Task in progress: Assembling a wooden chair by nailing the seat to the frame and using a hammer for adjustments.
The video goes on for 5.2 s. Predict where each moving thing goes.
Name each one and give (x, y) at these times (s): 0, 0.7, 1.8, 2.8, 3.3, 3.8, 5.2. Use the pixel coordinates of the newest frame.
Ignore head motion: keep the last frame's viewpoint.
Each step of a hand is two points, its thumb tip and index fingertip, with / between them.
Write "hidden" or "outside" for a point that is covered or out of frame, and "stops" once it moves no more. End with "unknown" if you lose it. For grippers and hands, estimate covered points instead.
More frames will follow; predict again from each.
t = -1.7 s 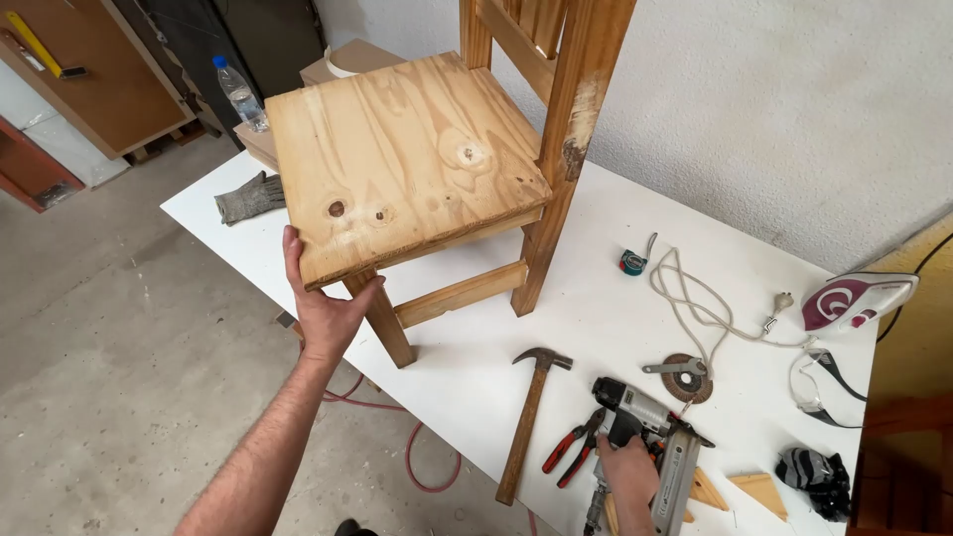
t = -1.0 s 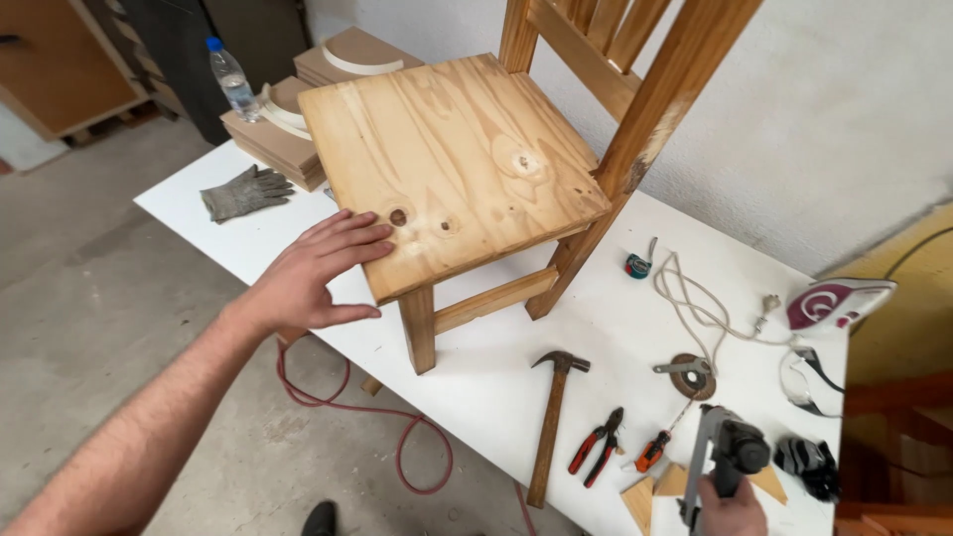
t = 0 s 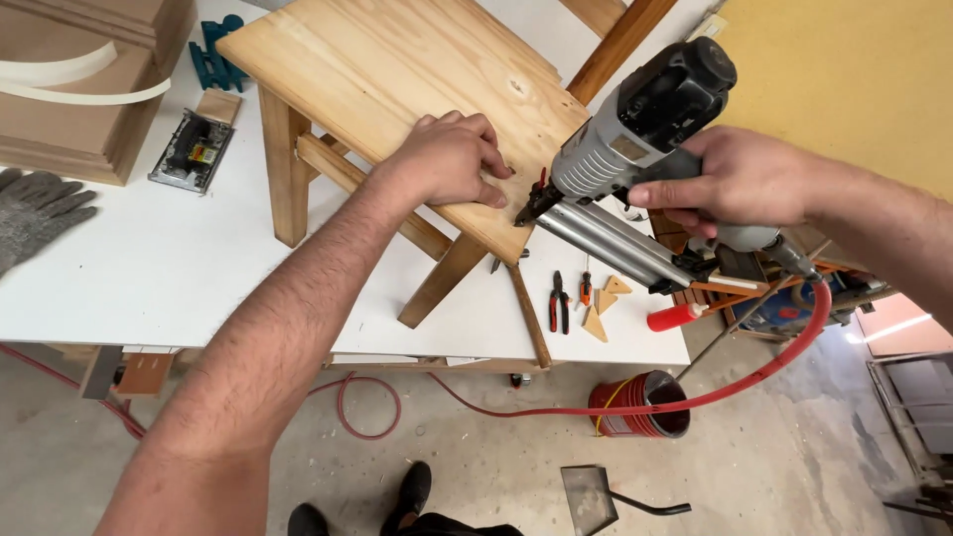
wooden chair: (417, 89) (414, 99) (412, 93) (454, 99) (446, 110) (419, 112) (402, 89)
pneumatic nail gun: (640, 171) (636, 163) (636, 162) hidden hidden outside outside
left hand: (508, 206)/(506, 180) (495, 272)/(506, 181) (490, 204)/(503, 179) (506, 239)/(525, 196) (235, 80)/(198, 22) (267, 90)/(287, 79) (244, 68)/(234, 34)
right hand: (626, 199)/(707, 225) (626, 197)/(690, 216) (624, 203)/(696, 213) unknown

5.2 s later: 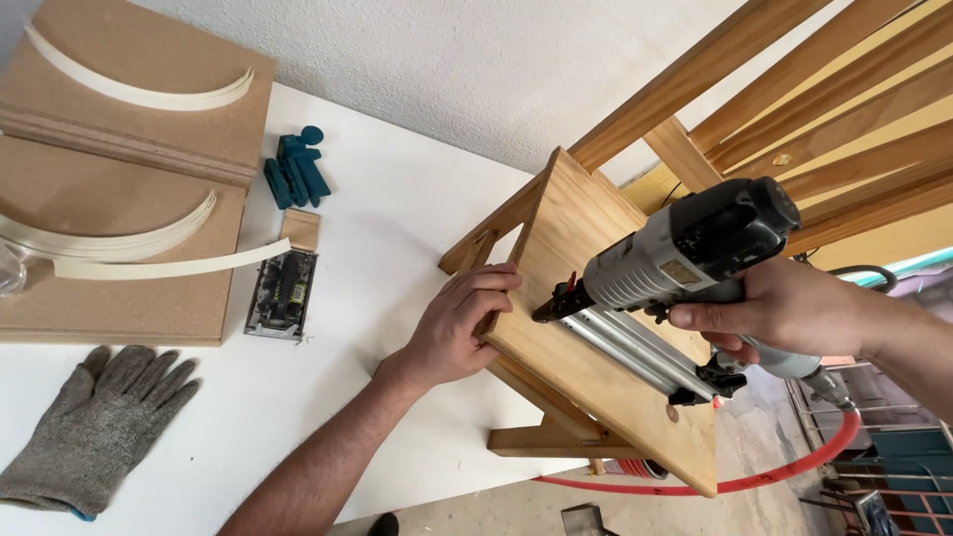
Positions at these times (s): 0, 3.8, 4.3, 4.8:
wooden chair: (610, 320) (795, 352) (865, 337) (814, 334)
pneumatic nail gun: (670, 283) (701, 512) hidden hidden
left hand: (488, 323)/(505, 312) (734, 347)/(738, 325) (739, 329)/(718, 291) (745, 335)/(733, 299)
right hand: (677, 322)/(733, 352) (693, 533)/outside unknown

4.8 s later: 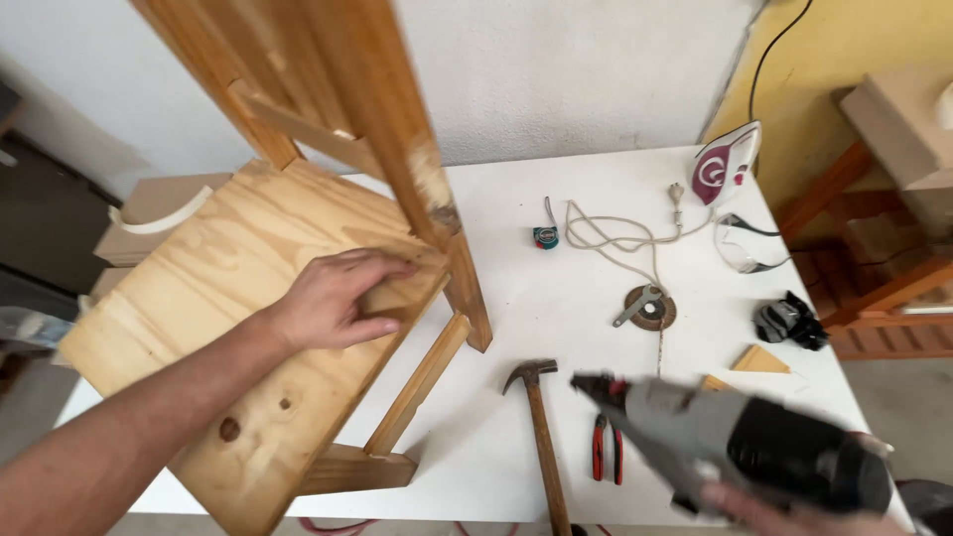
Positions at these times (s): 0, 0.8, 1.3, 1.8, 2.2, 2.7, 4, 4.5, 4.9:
wooden chair: (261, 313) (249, 319) (255, 314) (250, 311) (256, 315) (281, 331) (315, 333) (314, 341) (280, 336)
pneumatic nail gun: hidden (378, 216) (372, 213) (515, 306) outside outside hidden (77, 148) (127, 128)
left hand: (401, 322)/(409, 270) (375, 308)/(378, 280) (376, 308)/(384, 282) (371, 300)/(385, 267) (394, 297)/(417, 256) (416, 324)/(397, 264) (218, 223)/(256, 192) (235, 205)/(271, 182) (208, 204)/(251, 179)

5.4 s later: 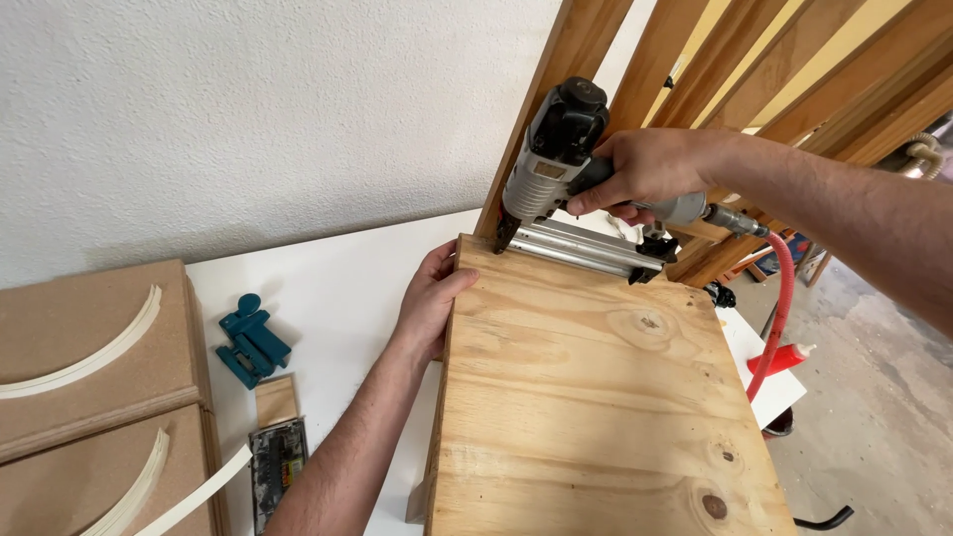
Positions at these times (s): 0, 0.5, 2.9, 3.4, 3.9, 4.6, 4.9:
wooden chair: (593, 387) (593, 386) (528, 356) (538, 341) (512, 311) (607, 316) (584, 255)
pneumatic nail gun: (578, 182) (577, 181) (768, 521) outside outside (798, 524) outside
right hand: (568, 219)/(607, 221) (566, 222)/(606, 225) outside/(765, 532) unknown

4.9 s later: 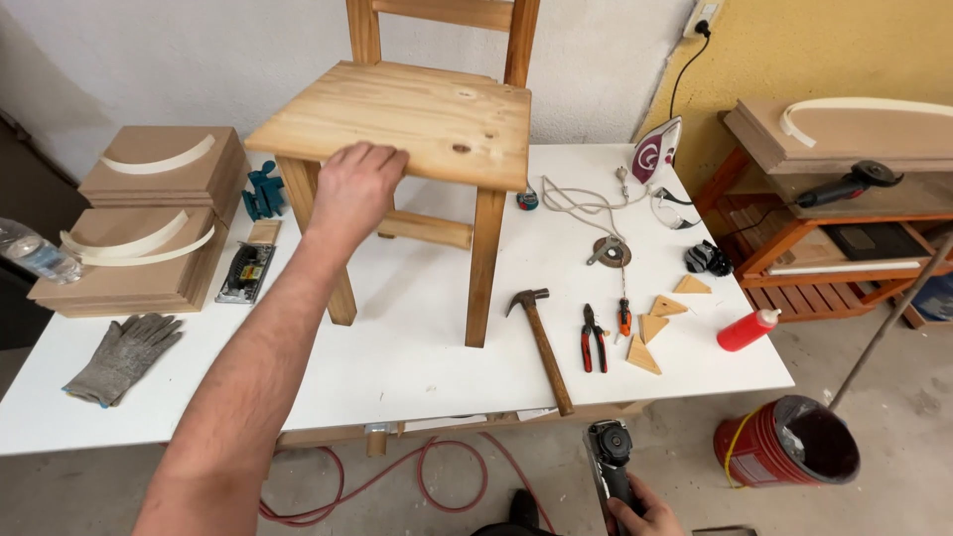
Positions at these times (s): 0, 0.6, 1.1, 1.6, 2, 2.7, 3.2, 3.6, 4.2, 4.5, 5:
wooden chair: (410, 116) (424, 86) (421, 81) (420, 81) (418, 80) (417, 75) (407, 100) (396, 148) (389, 172) stops
pneumatic nail gun: (610, 462) (621, 515) (611, 509) (601, 504) (596, 504) (607, 465) (633, 393) (593, 298) (548, 264) (551, 264) (553, 282)
left hand: (392, 169)/(400, 160) (403, 111)/(424, 70) (400, 122)/(422, 64) (395, 138)/(419, 67) (408, 142)/(420, 70) (418, 140)/(419, 62) (377, 128)/(388, 116) (373, 208)/(375, 209) (360, 235)/(363, 231) (359, 255)/(355, 229) (456, 378)/(452, 389)
right hand: (611, 497)/(614, 476) outside/(623, 527) unknown

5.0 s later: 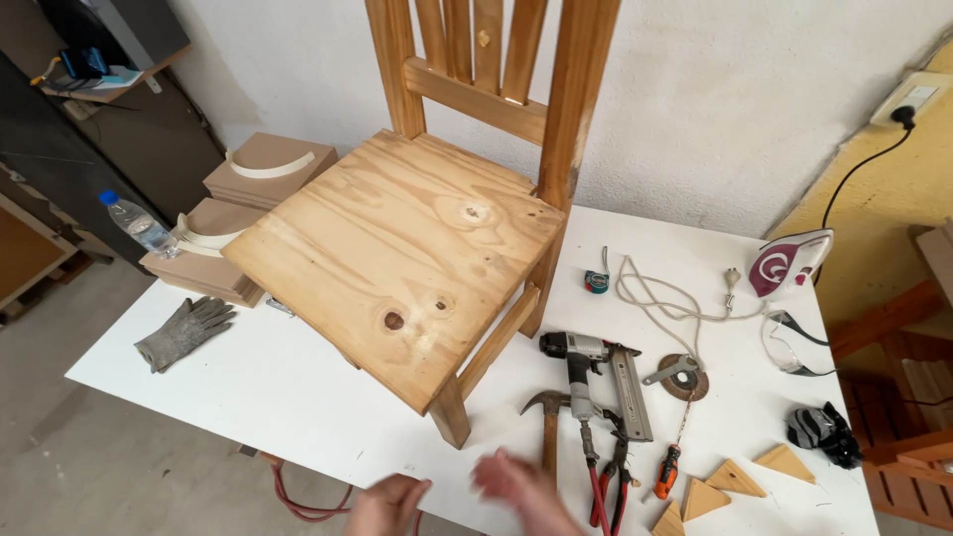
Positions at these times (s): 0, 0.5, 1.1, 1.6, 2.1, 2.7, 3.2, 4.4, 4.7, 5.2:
wooden chair: (410, 250) (410, 250) (400, 240) (411, 252) (374, 253) (385, 241) (378, 239) (382, 239) (390, 240) (391, 241)
claw hammer with wooden handle: (549, 439) (549, 439) (549, 439) (549, 439) (549, 439) (539, 445) (406, 490) (354, 413) (365, 413) (365, 414)
left hand: (427, 486)/(422, 495) (394, 454)/(410, 439) (337, 337)/(339, 304) (347, 366)/(334, 346) (313, 357)/(309, 324) (429, 388)/(419, 364) (424, 361)/(415, 363) (419, 344)/(415, 353) (415, 353)/(425, 363) (410, 357)/(438, 355)
right hand: (500, 451)/(478, 462) (349, 499)/(366, 441) (434, 419)/(477, 415) (481, 412)/(506, 404) (456, 446)/(468, 445) (535, 478)/(549, 488) outside (358, 451)/(381, 438) (365, 443)/(387, 435) (365, 442)/(387, 439)

